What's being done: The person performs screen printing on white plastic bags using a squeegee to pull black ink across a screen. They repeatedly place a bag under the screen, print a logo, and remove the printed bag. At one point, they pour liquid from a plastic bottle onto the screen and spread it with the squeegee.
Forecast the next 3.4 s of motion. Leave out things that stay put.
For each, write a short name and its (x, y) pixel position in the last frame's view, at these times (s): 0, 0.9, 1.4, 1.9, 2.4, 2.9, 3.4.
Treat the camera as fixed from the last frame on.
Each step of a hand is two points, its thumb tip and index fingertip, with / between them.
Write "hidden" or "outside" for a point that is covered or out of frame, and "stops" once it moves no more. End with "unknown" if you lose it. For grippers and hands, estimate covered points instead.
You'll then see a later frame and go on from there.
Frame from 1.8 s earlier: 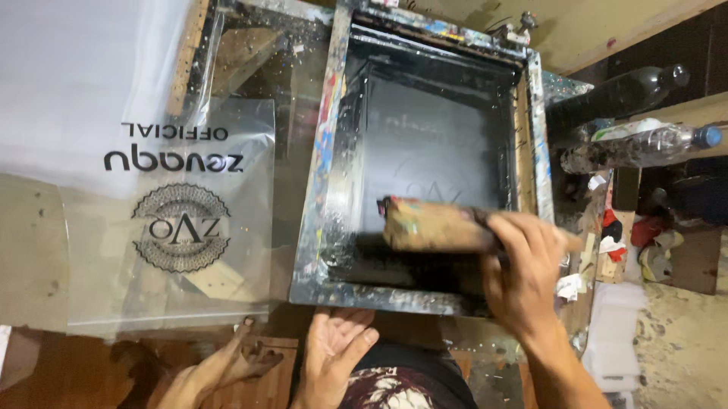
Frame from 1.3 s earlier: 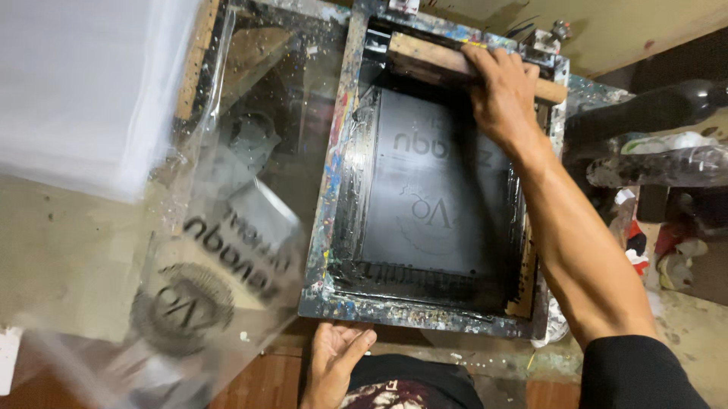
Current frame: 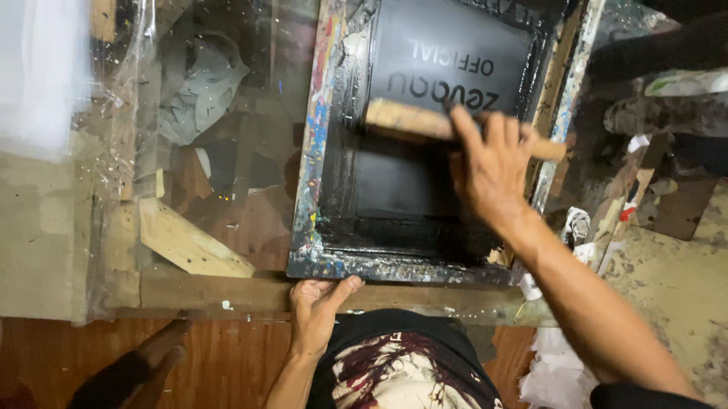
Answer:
wooden squeegee: (464, 132) (578, 303) hidden hidden hidden (683, 240) (488, 248)
paint-splattered screen printing frame: (438, 119) (506, 143) (529, 70) (539, 39) (538, 59) (539, 151) (451, 130)
clear plastic bag: hidden hidden (420, 172) (420, 190) (392, 177) (143, 174) (146, 201)
left hand: (357, 284)/(361, 283) (426, 404)/(398, 344) (346, 255)/(317, 234) (343, 265)/(340, 253) (284, 242)/(281, 237) outside (364, 312)/(336, 300)
right hand: (454, 156)/(457, 112) (618, 308)/(638, 278) unknown

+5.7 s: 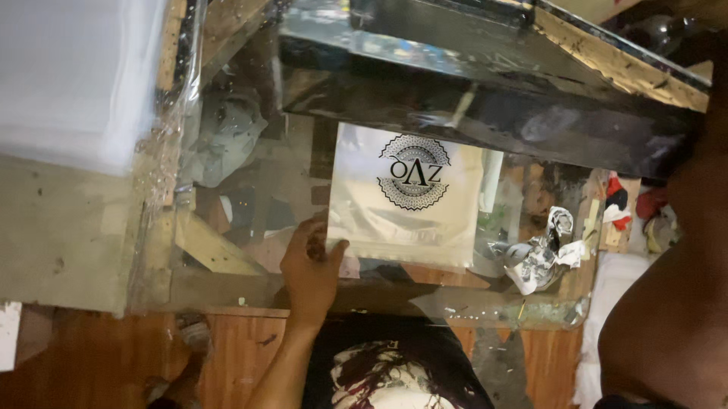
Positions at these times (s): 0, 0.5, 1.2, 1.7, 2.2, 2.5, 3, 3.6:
wooden squeegee: hidden hidden (595, 102) (474, 215) (456, 17) (444, 33) (439, 221) (435, 162)
paint-splattered screen printing frame: (495, 68) (480, 76) (452, 90) (432, 120) (420, 135) (417, 130) (416, 137) (417, 136)
clear plastic bag: (407, 180) (405, 187) (238, 191) (212, 214) (212, 214) hidden hidden hidden
left hand: (342, 250)/(327, 235) (353, 240)/(341, 227) (127, 265)/(97, 253) (381, 315)/(344, 281) (364, 294)/(340, 303) (366, 297)/(350, 294) (358, 281)/(347, 288) (358, 274)/(364, 277)

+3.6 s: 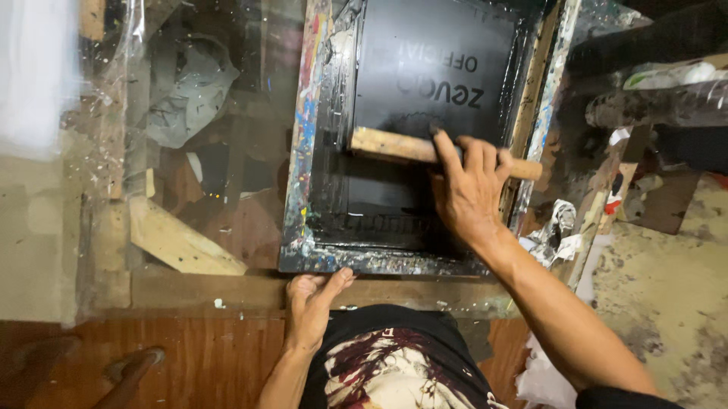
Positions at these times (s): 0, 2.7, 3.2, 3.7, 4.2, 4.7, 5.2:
wooden squeegee: (444, 156) hidden hidden (540, 217) (447, 234) (467, 9) (431, 212)
paint-splattered screen printing frame: (423, 119) hidden hidden (476, 117) (426, 133) (418, 128) (413, 122)
clear plastic bag: hidden (362, 196) (8, 126) (30, 166) stops
left hand: (348, 278)/(354, 278) (259, 276)/(256, 249) outside (328, 371)/(286, 293) (354, 324)/(333, 315) (343, 300)/(331, 295) (334, 279)/(324, 269)

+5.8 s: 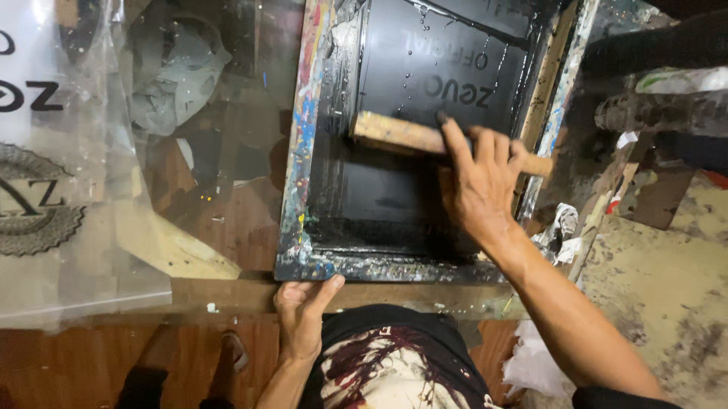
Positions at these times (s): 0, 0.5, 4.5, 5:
wooden squeegee: (450, 144) outside hidden hidden
left hand: (342, 284)/(342, 289) (342, 288)/(340, 296) outside outside
right hand: (444, 171)/(448, 123) (482, 36)/outside unknown

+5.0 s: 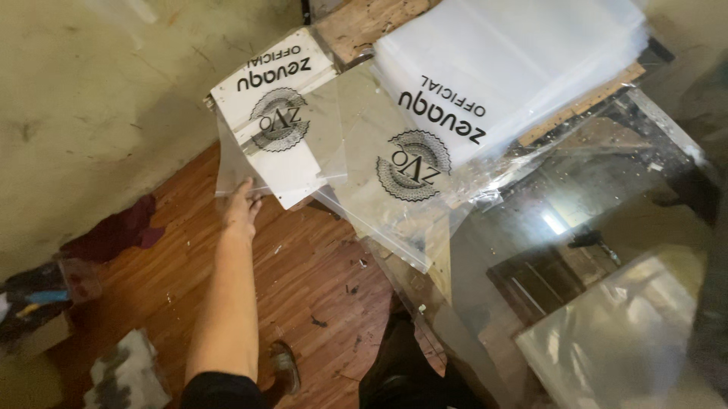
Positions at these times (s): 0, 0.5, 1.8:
wooden squeegee: hidden (702, 275) (618, 242)
paint-splattered screen printing frame: hidden (671, 167) (619, 183)
left hand: (250, 181)/(238, 187) (519, 295)/(504, 256) (505, 271)/(489, 275)

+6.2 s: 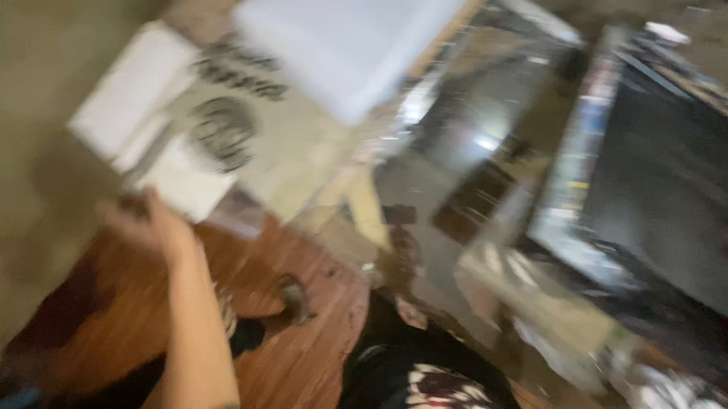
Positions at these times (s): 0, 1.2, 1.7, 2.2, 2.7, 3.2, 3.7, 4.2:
wooden squeegee: hidden (704, 107) (624, 235) (585, 291) (601, 251) (688, 124) (693, 319) hidden
paint-splattered screen printing frame: (648, 187) (600, 205) (601, 208) (593, 212) (595, 209) (597, 207) (671, 195) outside
clear plastic bag: (535, 307) hidden hidden hidden hidden hidden hidden (546, 257)
left hand: (148, 196)/(100, 212) (471, 311)/(465, 292) (467, 309)/(445, 309) (469, 296)/(459, 290) (469, 298)/(463, 298) (475, 301)/(438, 308) (538, 351)/(520, 302) (485, 271)/(476, 243)
right hand: (690, 211)/(684, 199) (687, 134)/(702, 96) (617, 248)/(618, 221) (580, 312)/(581, 273) (587, 269)/(604, 236) (662, 151)/(692, 111) outside outside

